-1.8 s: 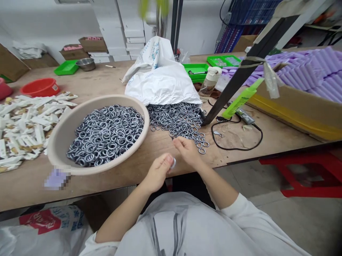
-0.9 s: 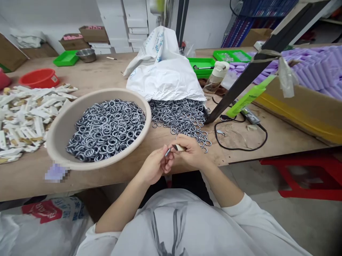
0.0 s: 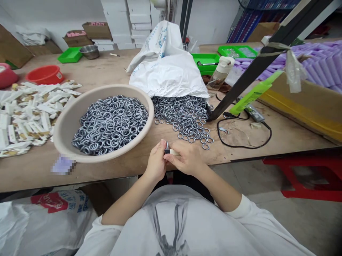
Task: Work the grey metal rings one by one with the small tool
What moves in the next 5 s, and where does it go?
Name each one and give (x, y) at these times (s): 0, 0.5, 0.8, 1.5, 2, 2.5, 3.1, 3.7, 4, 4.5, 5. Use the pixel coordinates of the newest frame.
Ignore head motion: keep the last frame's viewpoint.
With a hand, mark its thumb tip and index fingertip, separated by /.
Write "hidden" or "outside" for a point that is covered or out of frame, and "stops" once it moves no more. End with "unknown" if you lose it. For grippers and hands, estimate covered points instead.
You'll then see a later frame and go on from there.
small white-handled knife: (171, 152) (179, 130) (174, 128) (183, 136) (172, 148) (175, 125) (175, 124) (174, 136) (174, 141) (171, 149) (178, 143)
grey metal ring: hidden hidden hidden hidden hidden hidden hidden (165, 136) (167, 142) (168, 146) (168, 147)
left hand: (167, 138)/(164, 151) (171, 144)/(170, 154) (164, 142)/(164, 144) (171, 138)/(169, 149) (170, 137)/(167, 148) (171, 142)/(171, 148) (165, 141)/(161, 149) (166, 135)/(167, 140) (169, 141)/(170, 144) (167, 142)/(165, 152) (168, 143)/(167, 153)
right hand: (164, 154)/(170, 156) (175, 131)/(178, 132) (174, 130)/(175, 132) (174, 137)/(177, 140) (168, 149)/(176, 156) (173, 128)/(177, 126) (175, 126)/(176, 124) (166, 138)/(168, 139) (165, 144)/(164, 141) (169, 151)/(178, 158) (169, 145)/(170, 141)

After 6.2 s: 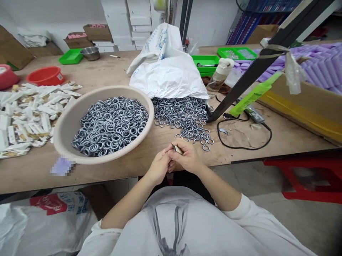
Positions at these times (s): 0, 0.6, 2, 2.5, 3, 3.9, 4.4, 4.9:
small white-handled knife: (177, 149) (160, 129) (177, 153) (170, 129) (176, 135) (184, 139) (176, 152) (156, 127)
grey metal ring: hidden hidden hidden hidden (169, 138) (174, 146) (172, 148) (162, 152)
left hand: (175, 148)/(174, 156) (131, 127)/(133, 120) (173, 147)/(171, 155) (170, 151)/(173, 153) (168, 137)/(172, 144) (176, 142)/(173, 151) (173, 145)/(168, 153) (165, 150)/(167, 157)
right hand: (168, 154)/(167, 154) (162, 128)/(160, 128) (175, 156)/(178, 164) (166, 133)/(170, 129) (168, 133)/(170, 139) (175, 137)/(174, 141) (172, 154)/(180, 160) (156, 129)/(155, 123)

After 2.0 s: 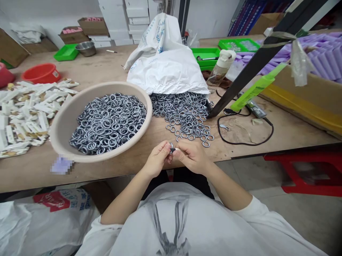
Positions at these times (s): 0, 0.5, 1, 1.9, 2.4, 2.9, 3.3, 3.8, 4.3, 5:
small white-handled knife: (175, 149) (169, 126) (175, 131) (183, 135) (175, 149) (154, 124) (159, 128) (184, 141) (182, 137) (175, 142)
grey metal ring: hidden hidden (168, 135) (173, 142) (170, 145) (161, 149) hidden hidden hidden hidden
grey metal ring: hidden hidden hidden hidden hidden hidden hidden (176, 139) (174, 138) (170, 143)
left hand: (171, 144)/(170, 152) (168, 148)/(172, 149) (166, 134)/(171, 140) (174, 139)/(172, 148) (172, 141)/(167, 150) (164, 147)/(166, 154) (157, 143)/(159, 146) (174, 138)/(173, 147) (174, 135)/(175, 139) (171, 136)/(169, 146)
right hand: (173, 153)/(177, 161) (165, 130)/(169, 125) (167, 129)/(169, 136) (174, 133)/(173, 137) (170, 150)/(179, 157) (155, 126)/(154, 119) (162, 127)/(160, 127) (175, 140)/(175, 137) (174, 140)/(171, 136) (173, 144)/(180, 152)

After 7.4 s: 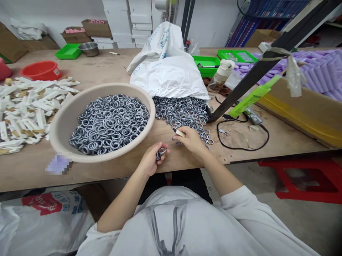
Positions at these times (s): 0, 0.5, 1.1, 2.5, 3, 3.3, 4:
small white-handled knife: (179, 133) (180, 137) (172, 152) (177, 149) (178, 138) (170, 153) (175, 126)
grey metal ring: hidden hidden hidden (171, 148) (167, 149) (167, 148) (163, 152)
left hand: (165, 141)/(168, 146) (171, 144)/(169, 154) (171, 144)/(168, 152) (172, 144)/(172, 151) (167, 141)/(167, 155) (167, 142)/(164, 153) (165, 146)/(165, 156)
right hand: (172, 137)/(175, 136) (172, 140)/(174, 144) (168, 155)/(176, 160) (169, 149)/(168, 145) (173, 141)/(172, 148) (166, 156)/(174, 160) (174, 128)/(177, 128)

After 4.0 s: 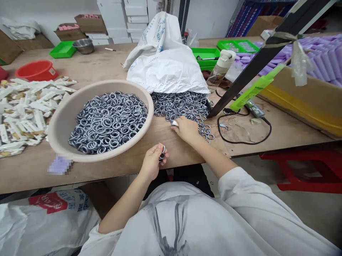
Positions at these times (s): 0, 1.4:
small white-handled knife: (174, 123) (173, 150)
right hand: (173, 125)/(177, 125) (172, 155)/(179, 160)

